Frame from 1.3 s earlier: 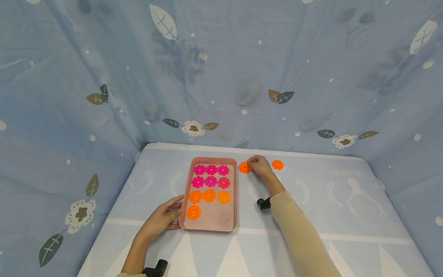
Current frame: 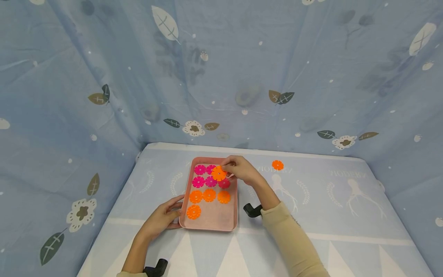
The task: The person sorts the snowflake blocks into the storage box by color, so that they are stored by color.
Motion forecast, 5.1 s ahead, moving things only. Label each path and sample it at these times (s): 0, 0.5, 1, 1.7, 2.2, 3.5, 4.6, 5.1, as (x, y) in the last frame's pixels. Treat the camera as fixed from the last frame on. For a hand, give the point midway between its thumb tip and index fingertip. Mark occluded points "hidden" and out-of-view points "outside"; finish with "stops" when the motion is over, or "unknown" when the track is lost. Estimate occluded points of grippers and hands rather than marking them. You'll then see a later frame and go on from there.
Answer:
orange snowflake block: (219, 173) (205, 193) (208, 211) stops
orange snowflake block: (278, 165) (278, 165) (278, 165) (278, 165) (278, 165) (278, 165) (277, 166) (268, 164)
right hand: (219, 168) (204, 186) (204, 203) (213, 194) (240, 174) (279, 162) (280, 162) (270, 160)

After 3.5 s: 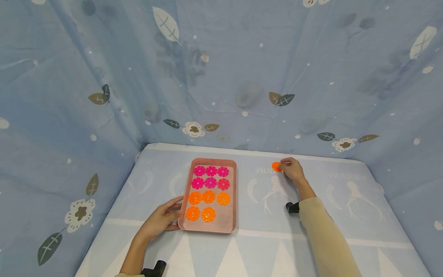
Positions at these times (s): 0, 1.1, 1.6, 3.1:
orange snowflake block: (277, 167) (277, 167) (267, 166) (220, 212)
right hand: (278, 164) (280, 164) (270, 161) (217, 204)

